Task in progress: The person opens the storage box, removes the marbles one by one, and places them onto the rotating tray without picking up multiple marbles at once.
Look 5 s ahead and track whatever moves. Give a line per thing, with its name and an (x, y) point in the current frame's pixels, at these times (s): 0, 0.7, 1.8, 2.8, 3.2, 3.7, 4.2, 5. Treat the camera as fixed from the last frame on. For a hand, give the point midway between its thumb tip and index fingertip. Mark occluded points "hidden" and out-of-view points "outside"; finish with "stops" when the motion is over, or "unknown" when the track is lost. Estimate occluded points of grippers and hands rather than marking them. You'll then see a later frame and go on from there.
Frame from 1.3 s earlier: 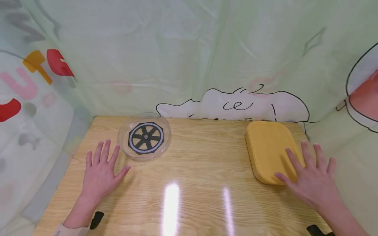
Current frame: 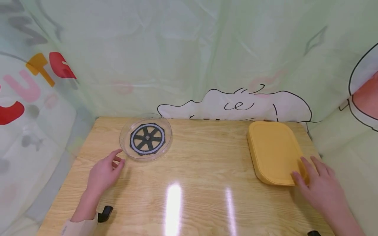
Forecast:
yellow storage box: (275, 157) (276, 157) (268, 157) (247, 154) (241, 154) (230, 152) (222, 151) (220, 150)
yellow box lid: (277, 152) (277, 152) (269, 152) (248, 150) (242, 150) (231, 148) (223, 147) (221, 146)
left hand: (132, 155) (136, 150) (141, 148) stops
right hand: (305, 164) (309, 164) (302, 164) (278, 161) (269, 160) (257, 159) (248, 157) (235, 158)

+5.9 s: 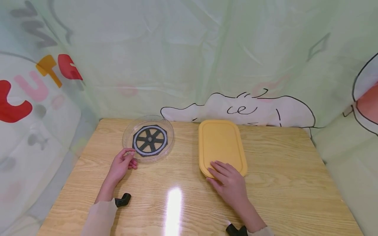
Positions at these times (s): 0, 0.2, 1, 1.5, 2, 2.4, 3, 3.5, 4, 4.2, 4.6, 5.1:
yellow box lid: (222, 149) (222, 149) (223, 149) (223, 149) (223, 149) (223, 149) (223, 147) (226, 146) (231, 142) (235, 139) (250, 134) (266, 141)
right hand: (215, 173) (216, 173) (216, 173) (217, 173) (218, 173) (218, 173) (218, 171) (225, 169) (236, 164) (246, 158) (274, 151) (302, 150)

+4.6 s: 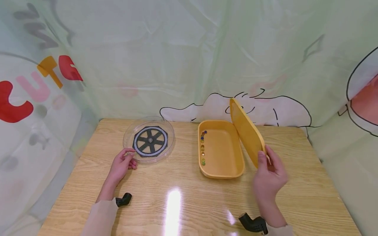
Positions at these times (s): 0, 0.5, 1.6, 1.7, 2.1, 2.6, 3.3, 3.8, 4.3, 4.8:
yellow box lid: (247, 133) (263, 140) (272, 150) (271, 151) (267, 155) (265, 155) stops
right hand: (271, 150) (297, 149) (310, 162) (307, 164) (299, 171) (296, 174) (299, 174) (291, 167) (277, 159) (264, 150)

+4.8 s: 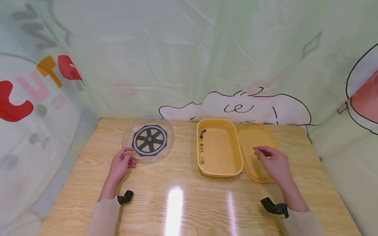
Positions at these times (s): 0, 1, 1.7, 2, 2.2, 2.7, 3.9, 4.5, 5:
amber glass marble: (201, 145) (201, 145) (201, 145) (201, 145) (201, 145) (202, 145) (201, 144) (203, 141) (206, 136)
right hand: (263, 149) (225, 129) (210, 138) (210, 143) (210, 144) (210, 145) (209, 146) (212, 143) (216, 137)

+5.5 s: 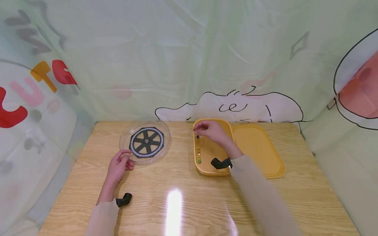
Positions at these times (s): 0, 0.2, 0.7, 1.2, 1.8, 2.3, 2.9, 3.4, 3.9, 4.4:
amber glass marble: (194, 132) (188, 131) (168, 135) (154, 140) (154, 142) (154, 143) hidden hidden hidden hidden
right hand: (203, 131) (197, 131) (177, 133) (163, 139) (162, 142) (163, 142) (163, 141) (163, 138) (171, 131) (191, 123)

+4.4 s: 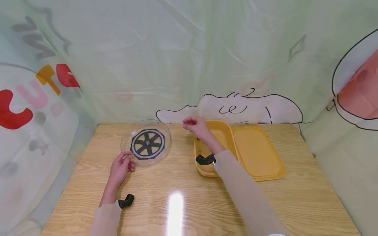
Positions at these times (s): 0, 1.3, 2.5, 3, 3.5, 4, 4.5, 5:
yellow-green glass marble: (199, 141) (199, 141) (198, 141) (199, 140) (199, 135) (195, 133) (184, 136) (171, 140)
right hand: (192, 124) (206, 140) (206, 143) (207, 142) (209, 136) (203, 134) (192, 137) (179, 141)

